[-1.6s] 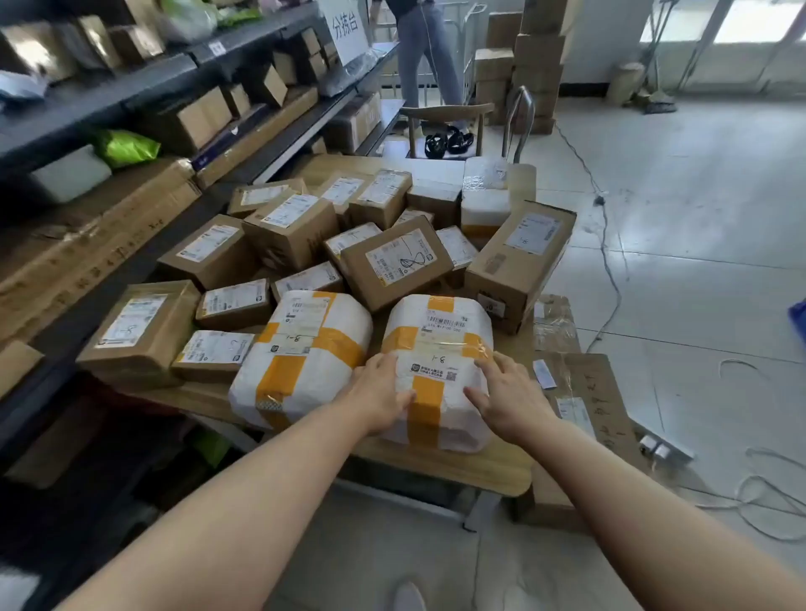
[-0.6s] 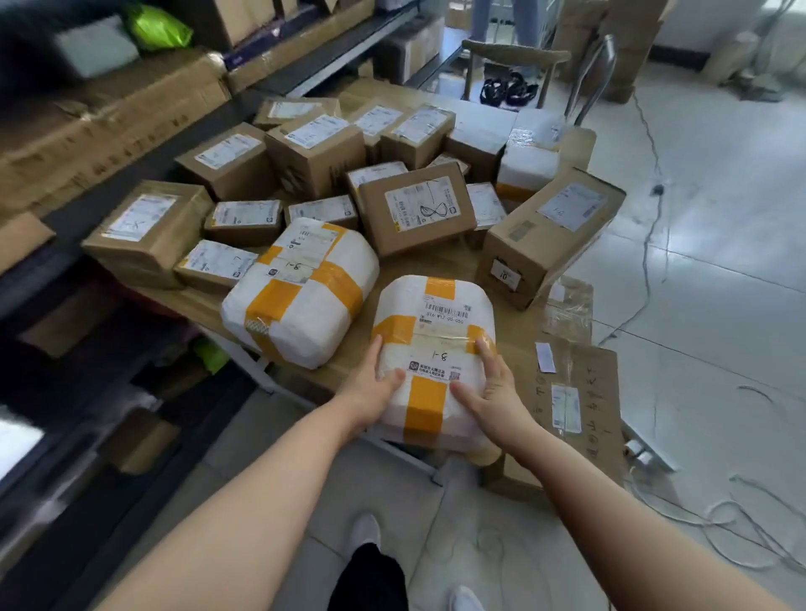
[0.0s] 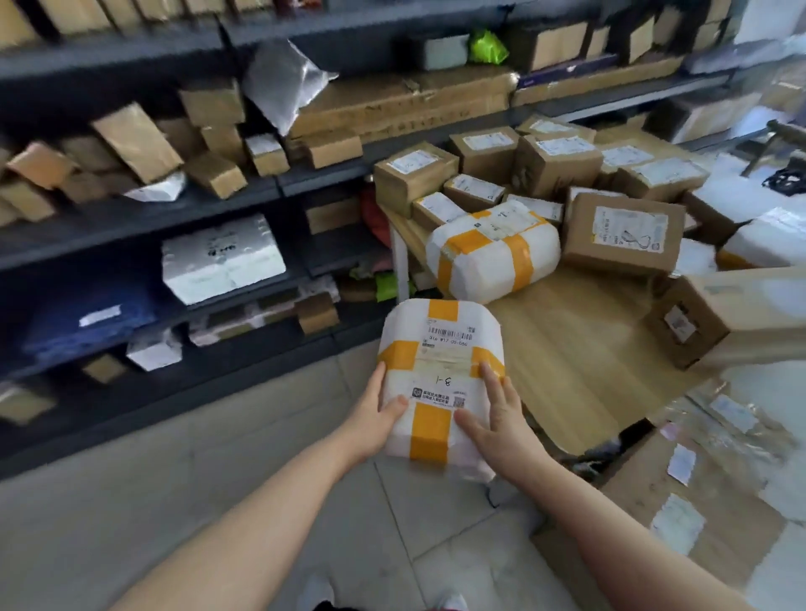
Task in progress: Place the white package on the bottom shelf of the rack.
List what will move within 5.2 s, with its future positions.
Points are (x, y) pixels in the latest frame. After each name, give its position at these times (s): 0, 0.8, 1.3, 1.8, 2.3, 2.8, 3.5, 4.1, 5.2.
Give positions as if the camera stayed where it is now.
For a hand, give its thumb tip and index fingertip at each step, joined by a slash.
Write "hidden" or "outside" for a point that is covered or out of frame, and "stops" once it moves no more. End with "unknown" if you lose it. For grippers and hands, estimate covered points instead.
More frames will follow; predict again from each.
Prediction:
white package with orange tape: (440, 380) outside outside outside hidden hidden outside outside hidden
left hand: (407, 395)/(383, 362) outside outside outside unknown
right hand: (454, 407)/(484, 357) outside outside outside outside outside outside outside outside

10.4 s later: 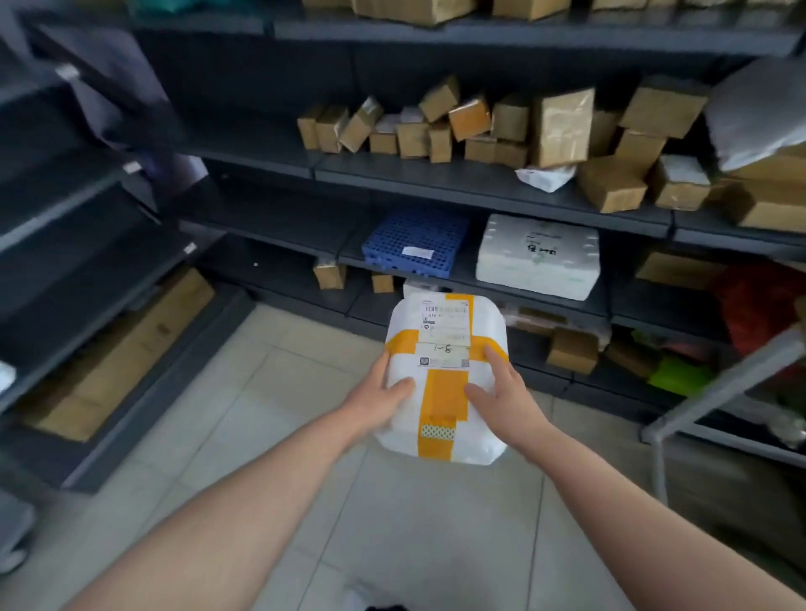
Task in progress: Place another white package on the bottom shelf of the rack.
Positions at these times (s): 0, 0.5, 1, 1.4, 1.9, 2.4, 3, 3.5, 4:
white package with orange tape and patterned patch: (445, 374) (238, 355) (129, 320) (79, 312) (19, 315) (22, 319) (9, 313) (5, 312) (3, 305)
left hand: (416, 382)/(408, 348) (205, 365)/(197, 346) (100, 334)/(79, 333) (54, 326)/(34, 334) outside (9, 336)/outside (27, 344)/outside (14, 348)/outside (17, 334)/(12, 330)
right hand: (468, 379)/(488, 341) (257, 350)/(275, 315) (150, 312)/(153, 284) (101, 304)/(100, 282) (42, 309)/(48, 290) (42, 316)/(44, 301) (41, 316)/(24, 307) (35, 315)/(15, 302) (58, 309)/(54, 304)

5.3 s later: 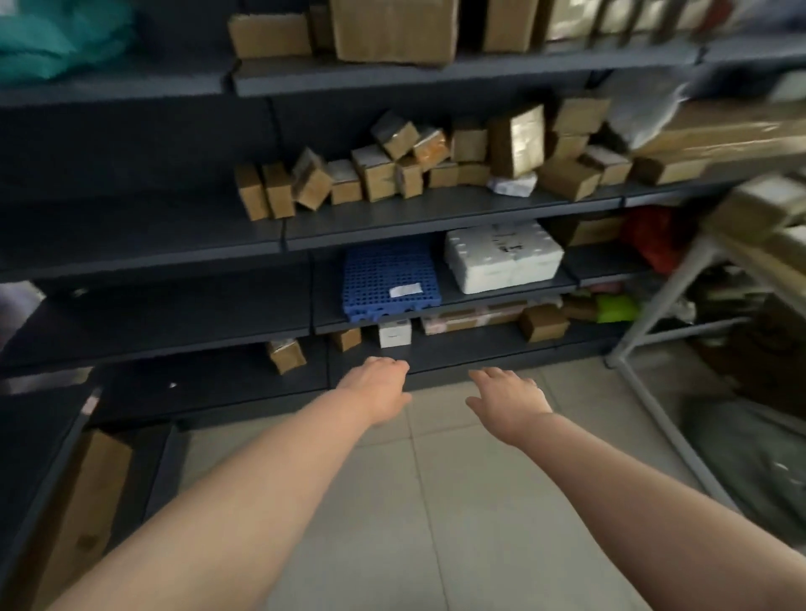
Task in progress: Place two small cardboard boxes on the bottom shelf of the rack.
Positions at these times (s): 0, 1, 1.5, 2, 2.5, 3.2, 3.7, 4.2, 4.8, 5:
left hand: (410, 391)/(402, 368) outside outside/(800, 259) outside outside outside outside outside outside outside
right hand: (467, 394)/(470, 368) outside outside outside outside outside outside outside outside outside

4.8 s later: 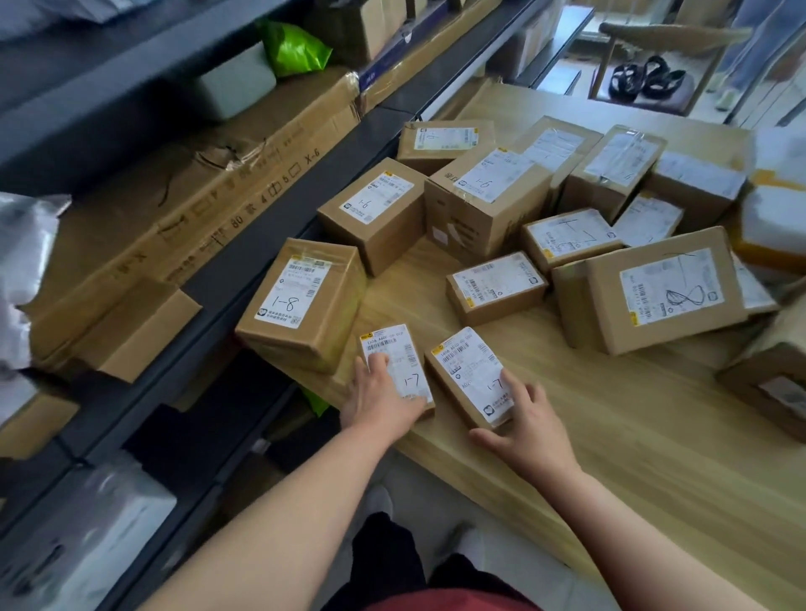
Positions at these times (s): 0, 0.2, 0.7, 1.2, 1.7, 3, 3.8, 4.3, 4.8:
small flat cardboard box with white label: (472, 378) (471, 377) (475, 384) outside outside hidden hidden hidden hidden
small narrow cardboard box marked 1-7: (395, 368) (393, 367) (372, 433) outside outside hidden hidden hidden hidden
left hand: (428, 398)/(384, 360) (439, 405)/(384, 362) (379, 491)/(358, 417) outside outside unknown
right hand: (469, 431)/(503, 367) (471, 434)/(502, 369) (477, 437)/(504, 377) outside/(317, 573) outside unknown

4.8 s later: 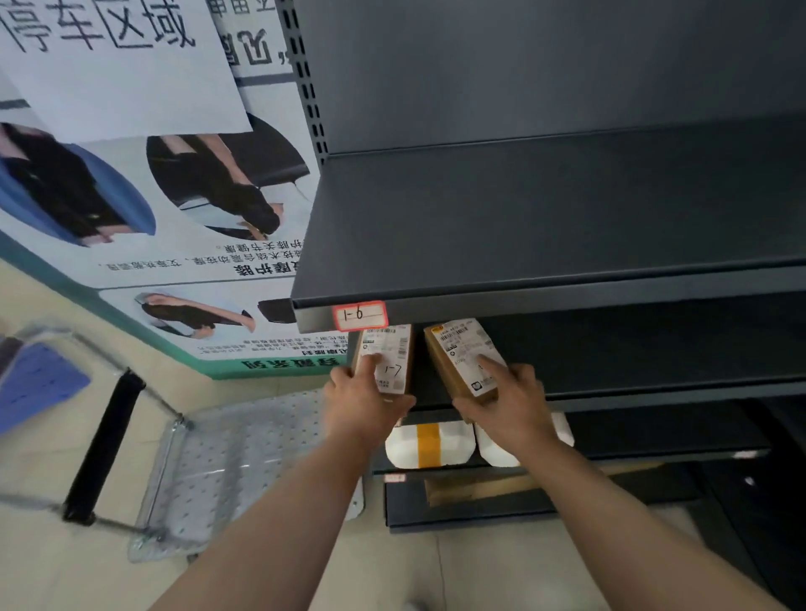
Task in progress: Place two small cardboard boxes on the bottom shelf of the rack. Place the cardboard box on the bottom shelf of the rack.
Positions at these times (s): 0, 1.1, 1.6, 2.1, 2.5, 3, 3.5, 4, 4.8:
small flat cardboard box with white label: (466, 358) (468, 385) (544, 493) hidden hidden hidden hidden hidden hidden
left hand: (411, 394)/(377, 355) (507, 441)/(494, 386) outside unknown
right hand: (455, 397)/(483, 352) (586, 503)/(595, 464) outside unknown

